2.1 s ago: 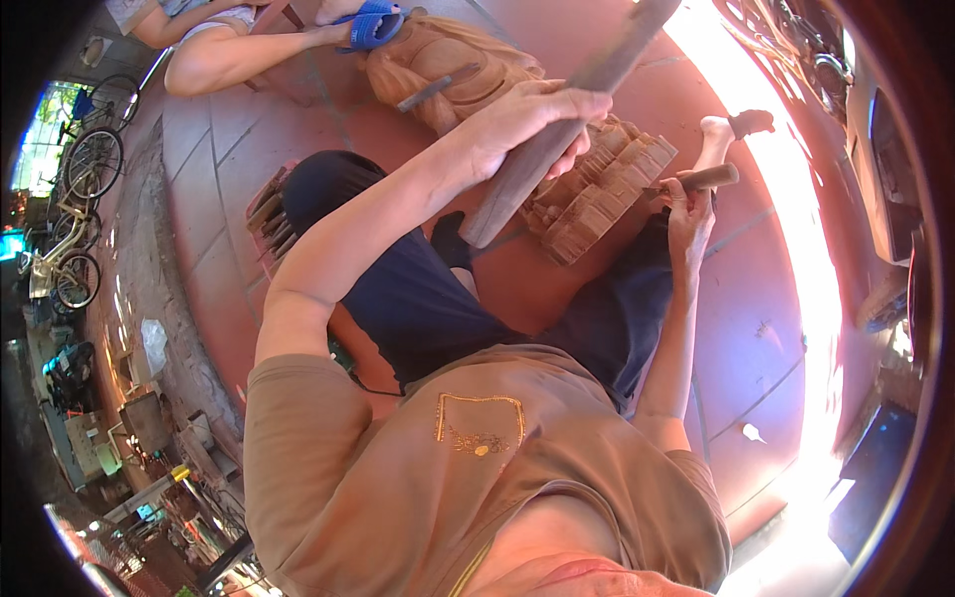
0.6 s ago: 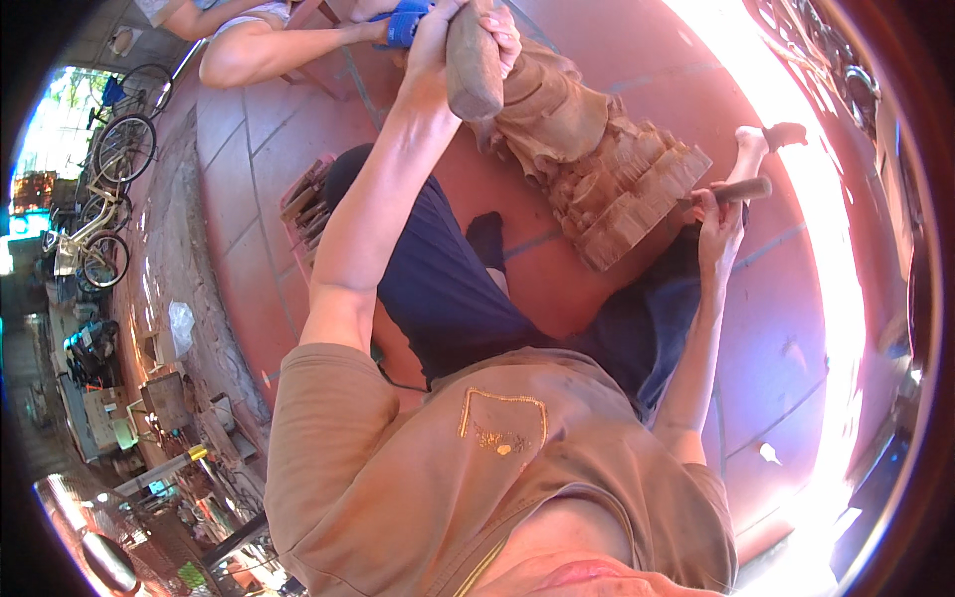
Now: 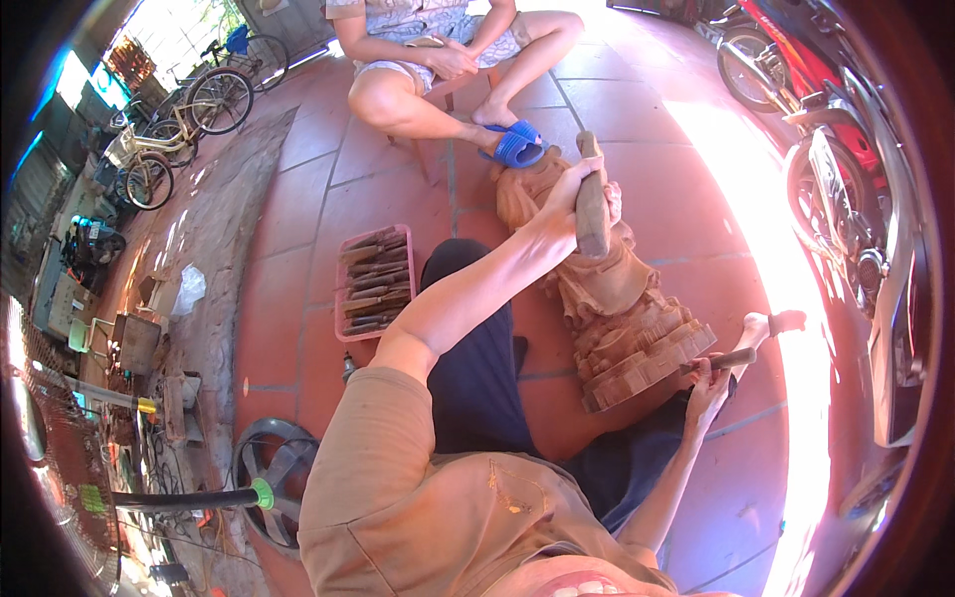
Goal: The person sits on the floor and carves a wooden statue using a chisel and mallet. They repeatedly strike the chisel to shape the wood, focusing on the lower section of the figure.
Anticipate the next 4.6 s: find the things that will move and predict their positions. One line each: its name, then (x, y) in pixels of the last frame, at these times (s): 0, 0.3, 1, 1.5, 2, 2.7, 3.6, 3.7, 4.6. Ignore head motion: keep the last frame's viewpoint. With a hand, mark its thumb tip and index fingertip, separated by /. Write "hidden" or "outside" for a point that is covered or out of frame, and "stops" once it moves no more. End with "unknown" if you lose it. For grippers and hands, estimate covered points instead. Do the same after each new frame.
long wooden mallet: (591, 197) (594, 197) (604, 207) (611, 216) (590, 237) (630, 284) (697, 317) (702, 305) (695, 311)
wood-handled chisel: (719, 361) (721, 361) (719, 370) (720, 371) (724, 367) (715, 359) (709, 345) (706, 344) (705, 353)
left hand: (598, 156)/(613, 183) (600, 159)/(612, 184) (612, 171)/(617, 200) (624, 183)/(628, 205) (629, 189)/(650, 230) (671, 281)/(664, 281) (680, 347)/(681, 291) (697, 347)/(701, 290) (690, 350)/(697, 299)
right hand: (706, 359)/(711, 354) (707, 358)/(711, 355) (706, 364)/(710, 360) (706, 363)/(711, 360) (706, 361)/(713, 357) (702, 354)/(706, 351) (689, 345)/(698, 343) stops

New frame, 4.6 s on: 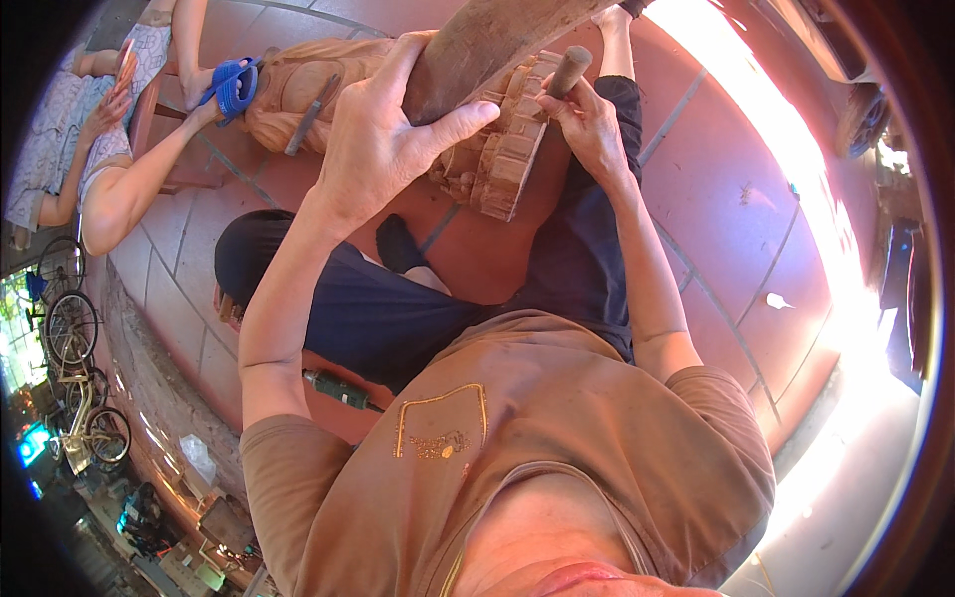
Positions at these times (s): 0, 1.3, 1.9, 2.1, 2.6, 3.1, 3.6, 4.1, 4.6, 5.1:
long wooden mallet: (463, 63) (517, 98) (517, 83) (500, 62) (488, 61) (470, 62) (470, 55) (453, 59) (445, 60) (481, 76)
wood-handled chisel: (561, 84) hidden (553, 100) (555, 88) (547, 89) (572, 80) (547, 79) (538, 80) (562, 64) (543, 81)
left hand: (500, 112)/(456, 46) (501, 154)/(472, 99) (496, 145)/(467, 86) (492, 126)/(452, 60) (491, 124)/(444, 65) (471, 119)/(425, 65) (483, 117)/(435, 57) (490, 118)/(437, 63) (455, 115)/(405, 71) (471, 126)/(429, 84)
right hand: (540, 98)/(552, 86) (557, 106)/(556, 89) (539, 106)/(542, 94) (534, 102)/(545, 90) (533, 104)/(544, 95) (547, 93)/(553, 77) (529, 95)/(538, 79) (523, 101)/(534, 87) (537, 81)/(544, 68) (522, 88)/(534, 76)

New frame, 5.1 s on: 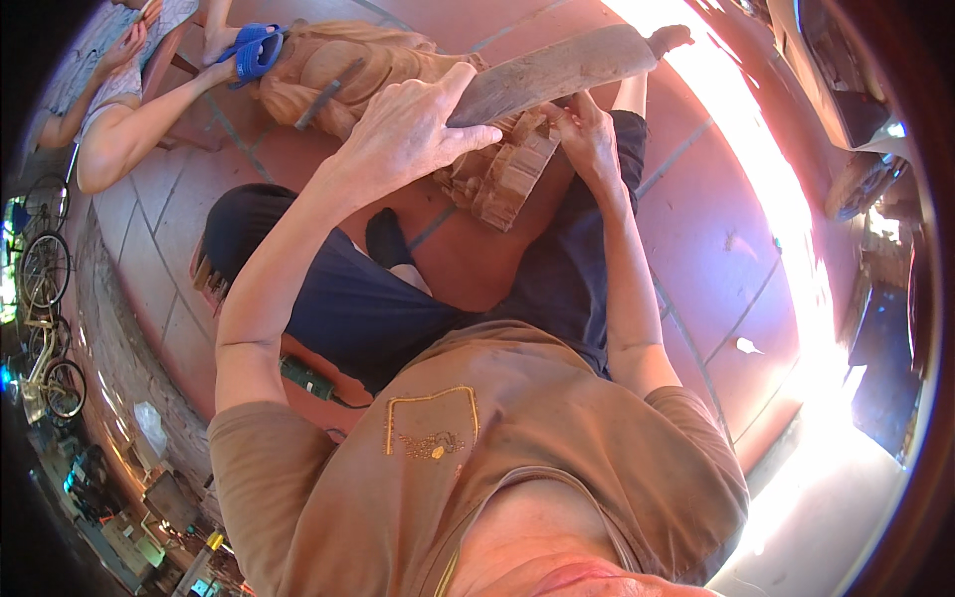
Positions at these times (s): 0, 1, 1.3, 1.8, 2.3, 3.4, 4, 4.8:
long wooden mallet: (515, 87) (505, 75) (439, 53) (450, 47) (463, 50) (487, 51) (490, 54) (476, 56)
wood-handled chisel: (563, 103) (549, 100) (591, 97) (582, 97) (611, 105) (606, 134) (603, 143) (564, 112)
left hand: (496, 132)/(462, 84) (496, 129)/(457, 62) (464, 95)/(411, 33) (468, 90)/(418, 37) (482, 99)/(434, 33) (490, 104)/(442, 38) (490, 104)/(446, 38) (482, 102)/(444, 57)
right hand: (542, 106)/(555, 97) (540, 111)/(546, 100) (570, 110)/(577, 99) (557, 105)/(569, 93) (586, 104)/(595, 94) (587, 127)/(597, 122) (587, 133)/(593, 130) (543, 128)/(547, 103)

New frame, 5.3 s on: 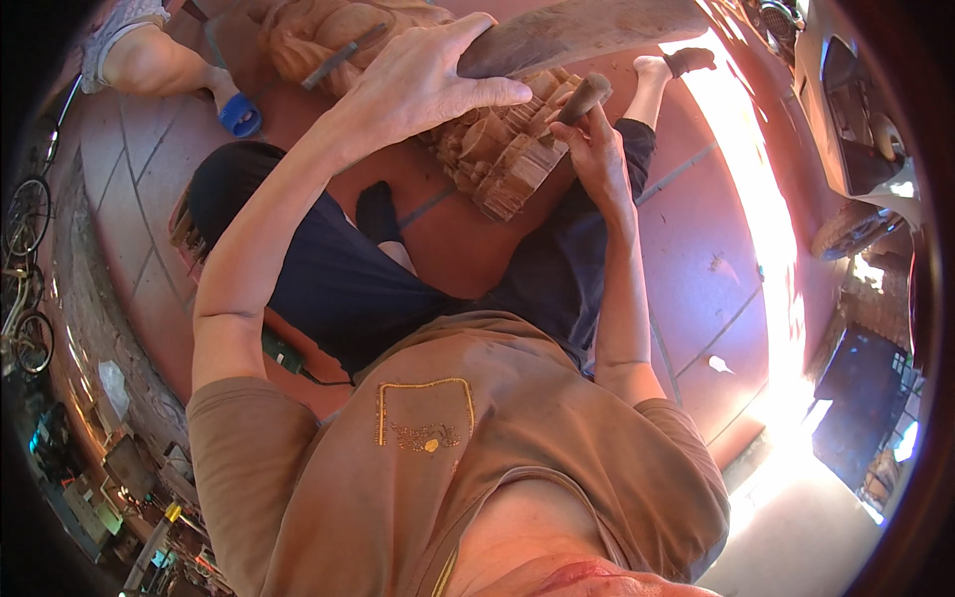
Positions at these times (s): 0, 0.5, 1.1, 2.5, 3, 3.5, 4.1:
long wooden mallet: (525, 42) (533, 77) (543, 80) (536, 68) (541, 68) (577, 85) (567, 108)
wood-handled chisel: (576, 107) (568, 118) (572, 117) (585, 122) (581, 120) (581, 133) hidden
left hand: (527, 103)/(478, 28) (522, 129)/(496, 42) (525, 132)/(501, 61) (525, 121)/(506, 44) (525, 123)/(508, 42) (543, 142)/(524, 67) (535, 158)/(508, 94)

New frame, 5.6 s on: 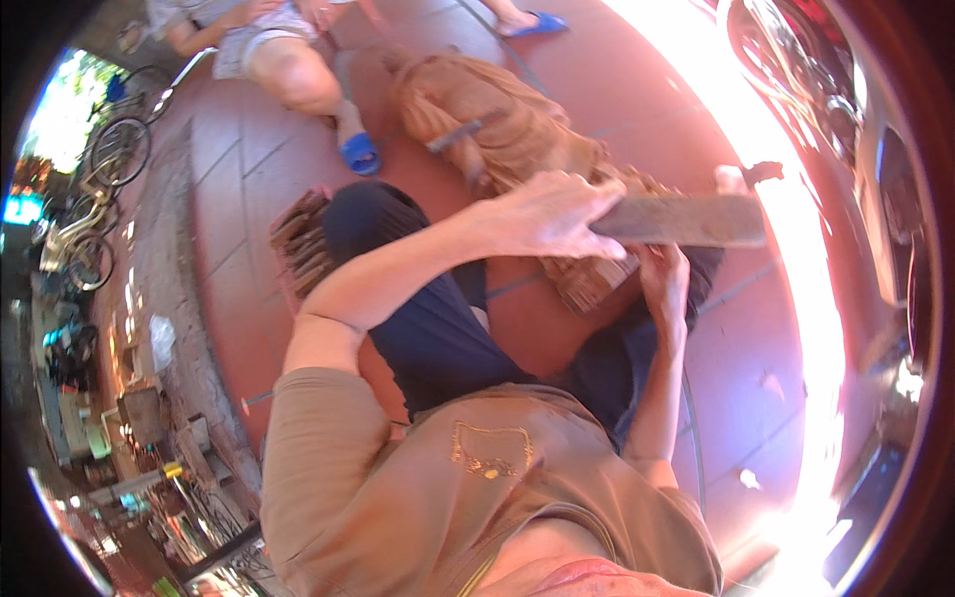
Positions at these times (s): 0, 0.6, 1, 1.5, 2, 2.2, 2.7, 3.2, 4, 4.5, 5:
long wooden mallet: (654, 219) (638, 179) (645, 208) (643, 205) (640, 179) (641, 179) (649, 183) (667, 208) (638, 175) (640, 178) (655, 184)
wood-handled chisel: hidden (667, 224) (651, 235) (655, 233) (680, 235) (679, 236) (681, 239) (670, 240) (688, 238) (681, 241) (668, 243)
left hand: (617, 255)/(600, 202) (622, 226)/(604, 163) (622, 246)/(617, 183) (616, 242)/(610, 175) (622, 226)/(617, 151) (624, 226)/(619, 152) (639, 227)/(634, 161) (644, 249)/(641, 181) (623, 219)/(615, 148) (625, 224)/(614, 149) (643, 232)/(636, 164)
right hand: (634, 242)/(640, 232) (644, 235)/(656, 223) (638, 234)/(652, 224) (640, 237)/(652, 225) (655, 241)/(664, 231) (656, 241)/(665, 229) (656, 243)/(665, 233) (652, 242)/(662, 232) (665, 242)/(673, 231) (659, 244)/(667, 231) (646, 250)/(658, 237)

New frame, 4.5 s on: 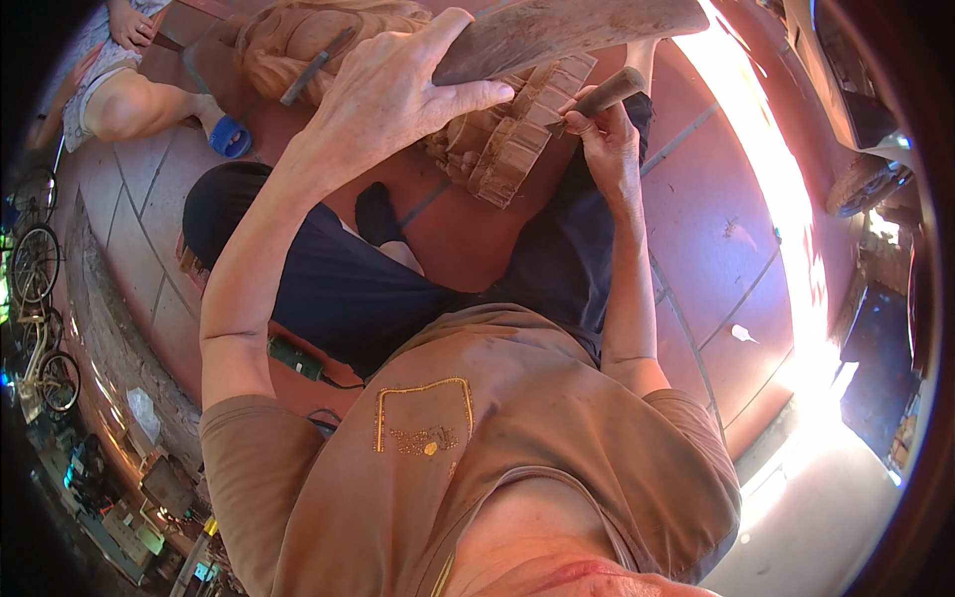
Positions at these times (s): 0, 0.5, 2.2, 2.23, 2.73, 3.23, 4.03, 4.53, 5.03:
long wooden mallet: (510, 37) (526, 35) (501, 40) (500, 41) (496, 39) (514, 37) (494, 29) (490, 25) (502, 48)
wood-handled chisel: (595, 101) (580, 108) (612, 125) (608, 124) (573, 89) (566, 87) (583, 83) (565, 75) (550, 82)
left hand: (505, 98)/(467, 16) (528, 100)/(493, 20) (496, 91)/(465, 21) (494, 92)/(464, 23) (494, 90)/(464, 17) (511, 105)/(474, 10) (494, 88)/(454, 8) (489, 81)/(444, 14) (488, 101)/(463, 19)
right hand: (569, 111)/(575, 94) (555, 122)/(566, 104) (586, 126)/(599, 110) (579, 127)/(591, 109) (551, 105)/(560, 86) (548, 103)/(557, 86) (555, 98)/(562, 83) (545, 94)/(553, 76) (543, 90)/(549, 75)

